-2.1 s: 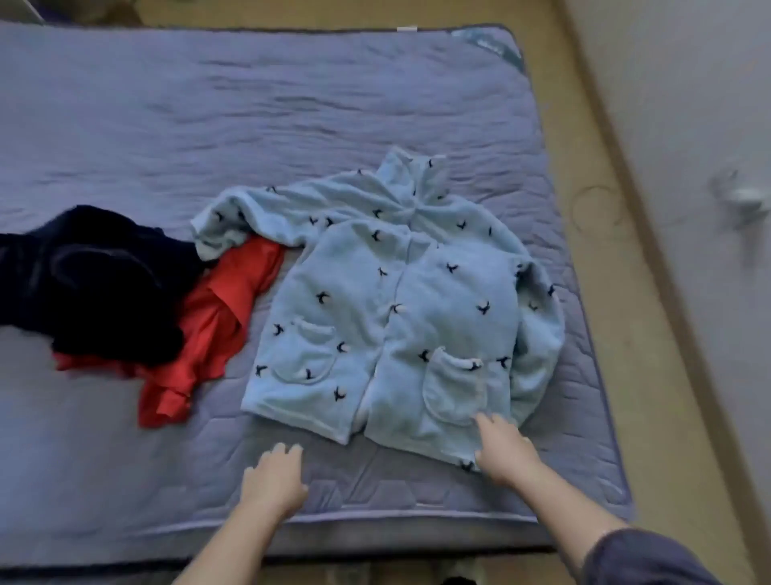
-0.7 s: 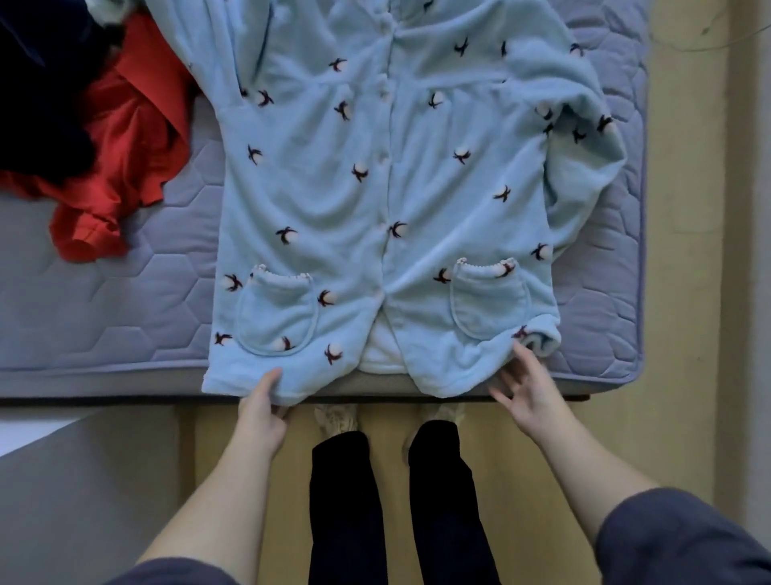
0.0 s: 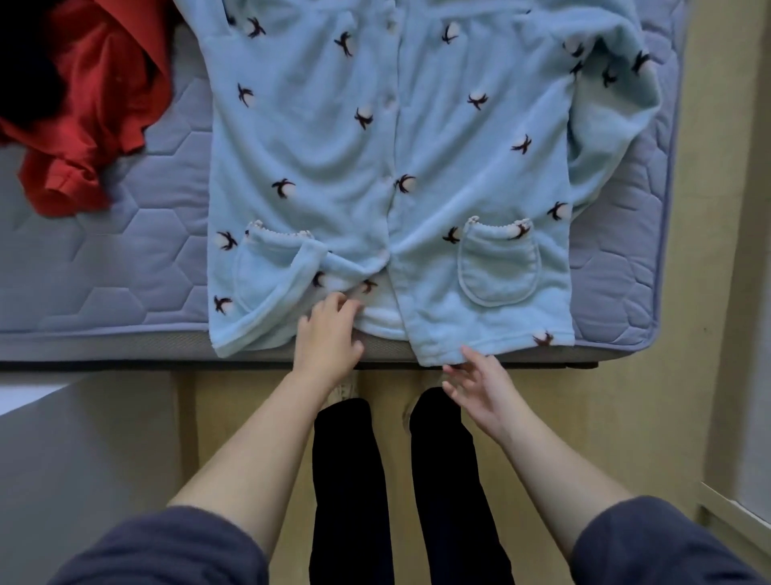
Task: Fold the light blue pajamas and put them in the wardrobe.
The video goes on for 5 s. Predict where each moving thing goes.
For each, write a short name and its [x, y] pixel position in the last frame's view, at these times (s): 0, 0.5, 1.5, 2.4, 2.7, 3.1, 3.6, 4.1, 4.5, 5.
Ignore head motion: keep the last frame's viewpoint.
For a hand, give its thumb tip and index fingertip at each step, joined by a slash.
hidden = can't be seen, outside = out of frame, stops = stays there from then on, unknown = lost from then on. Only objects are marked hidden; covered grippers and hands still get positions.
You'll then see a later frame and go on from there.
light blue fleece pajama top: [393, 127] [390, 140] [389, 151] [399, 133] [387, 131] [390, 125] [393, 119] [393, 119] [393, 119] [382, 87]
left hand: [355, 337]/[359, 301] [332, 335]/[343, 327] [311, 309]/[289, 294] [441, 323]/[443, 317] [484, 264]/[500, 212] [470, 263]/[482, 217] [432, 239]/[424, 224] [183, 123]/[191, 123] outside outside
right hand: [456, 351]/[461, 353] [433, 355]/[430, 361] [429, 365]/[431, 356] [593, 336]/[584, 326] [582, 224]/[579, 225] [729, 184]/[720, 181] [582, 234]/[571, 229] [299, 117]/[304, 87] [215, 115]/[246, 47] [214, 115]/[246, 40]

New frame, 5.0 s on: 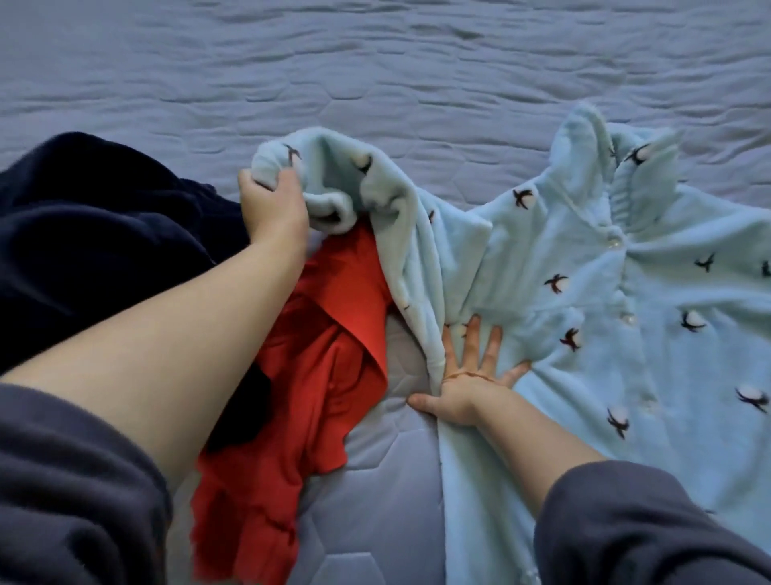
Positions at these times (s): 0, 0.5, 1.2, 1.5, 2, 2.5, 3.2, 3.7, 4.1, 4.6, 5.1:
light blue fleece pajama top: [638, 386] [640, 367] [621, 369] [621, 373] [601, 368] [604, 398] [601, 387] [742, 476] [624, 407] [575, 414] [585, 420]
dark navy garment: [96, 241] [96, 241] [96, 241] [80, 292] [103, 305] stops
left hand: [282, 173]/[278, 180] outside [202, 415]/[207, 310] [57, 405]/[71, 385] [229, 318]/[227, 326] [105, 294]/[91, 309] outside [22, 223]/[28, 165] outside [571, 462]/[550, 440] [471, 502]/[432, 489]
right hand: [403, 396]/[450, 322] [381, 385]/[385, 285] [305, 381]/[302, 299] [308, 390]/[309, 312] [290, 358]/[296, 307] [294, 410]/[279, 345] [358, 373]/[366, 304] [404, 291]/[377, 303] outside outside outside

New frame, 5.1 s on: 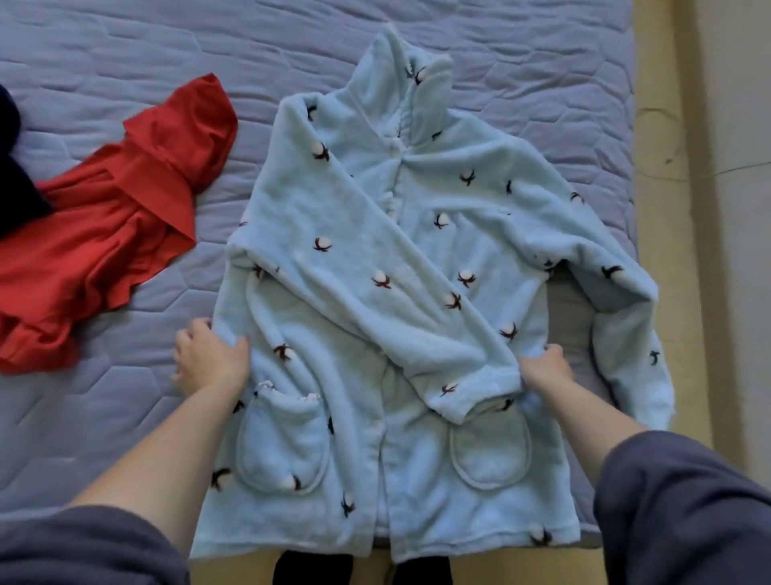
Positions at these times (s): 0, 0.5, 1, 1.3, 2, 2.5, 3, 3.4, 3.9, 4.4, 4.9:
light blue fleece pajama top: [388, 308] [391, 299] [390, 295] [388, 294] [365, 297] [363, 304] [402, 312] [432, 281] [433, 271] [429, 277] [464, 285]
left hand: [240, 338]/[213, 329] [223, 426]/[216, 435] [182, 518]/[150, 502] [351, 538]/[351, 532] [408, 535]/[378, 520] [545, 340]/[535, 334] [585, 281]/[570, 246] [605, 278]/[583, 252] [614, 246]/[588, 210] [608, 254]/[582, 212] outside/[738, 167]
right hand: [520, 359]/[539, 354] [530, 381]/[546, 378] [497, 452]/[537, 411] [519, 496]/[566, 484] [614, 579]/[600, 572] [665, 401]/[659, 404] [712, 361]/[703, 364] outside outside [765, 252]/[740, 259] [770, 232]/[709, 196]

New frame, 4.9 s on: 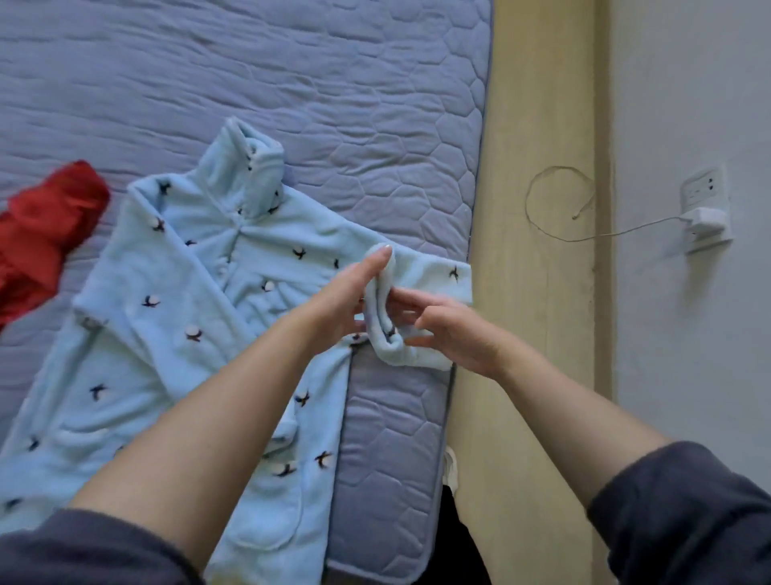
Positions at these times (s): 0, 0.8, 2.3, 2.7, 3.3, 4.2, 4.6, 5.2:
light blue fleece pajama top: [211, 350] [224, 370] [239, 359] [232, 361] [232, 361] [234, 362] [219, 367] [252, 361]
left hand: [392, 247]/[401, 274] [98, 454]/[76, 441] [343, 330]/[316, 297] [274, 317]/[242, 293] [161, 398]/[133, 373] [34, 518]/[34, 491] [4, 462]/[7, 458] [98, 298]/[92, 291]
right hand: [416, 330]/[377, 295] [285, 380]/[285, 369] [337, 229]/[344, 221] [296, 295]/[294, 257] [232, 381]/[227, 346] [217, 508]/[216, 462] [143, 475]/[151, 438] [140, 242]/[169, 217]

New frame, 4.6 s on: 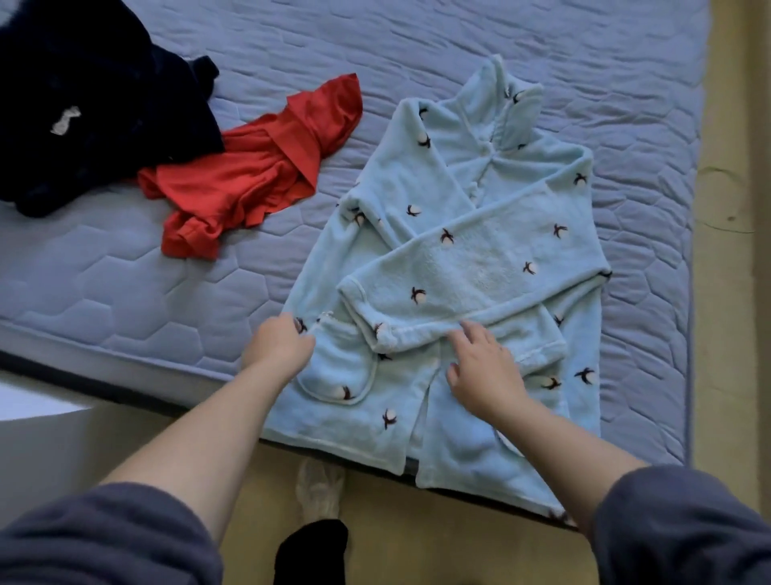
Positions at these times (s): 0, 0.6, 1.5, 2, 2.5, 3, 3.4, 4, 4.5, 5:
light blue fleece pajama top: [452, 289] [458, 289] [462, 287] [459, 283] [452, 282] [451, 290] [447, 316] [472, 378] [492, 202] [473, 223]
left hand: [303, 330]/[297, 330] [360, 201]/[351, 195] [328, 223]/[320, 242] [295, 365]/[288, 366] [281, 403]/[274, 404] [306, 404]/[301, 400] [262, 440]/[252, 428] [254, 395]/[276, 396] [448, 129]/[431, 99] [385, 267]/[402, 252]
right hand: [449, 360]/[446, 329] [401, 156]/[425, 139] [363, 209]/[368, 182] [376, 327]/[372, 294] [454, 426]/[453, 392] [561, 480]/[570, 487] [575, 531]/[587, 527] [745, 521]/[757, 500] [607, 215]/[642, 192] [534, 323]/[534, 296]

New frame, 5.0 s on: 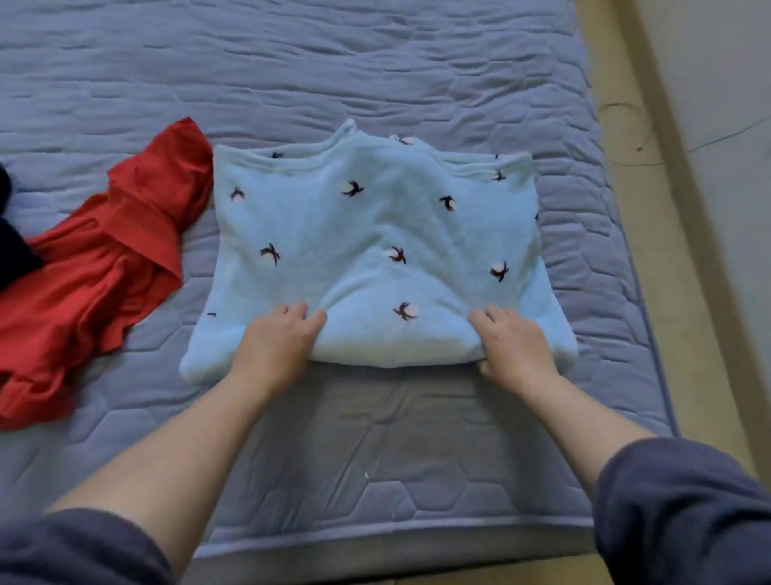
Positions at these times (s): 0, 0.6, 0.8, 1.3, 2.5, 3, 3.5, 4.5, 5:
light blue fleece pajama top: [383, 259] [390, 341] [390, 341] [390, 341] [388, 351] [376, 358] [409, 284] [443, 383] [455, 372]
left hand: [295, 349]/[310, 324] [363, 364]/[351, 330] [385, 361]/[374, 315] [310, 360]/[290, 313] [351, 420]/[338, 420] [364, 417]/[351, 417] [220, 278]/[269, 287] [338, 355]/[306, 366] [352, 324]/[335, 320]
right hand: [484, 355]/[474, 324] [466, 386]/[464, 347] [420, 375]/[421, 330] [434, 356]/[434, 310] [387, 255]/[394, 219] [385, 289]/[409, 277] [482, 139]/[472, 176] [585, 419]/[575, 396] [563, 348]/[569, 343]

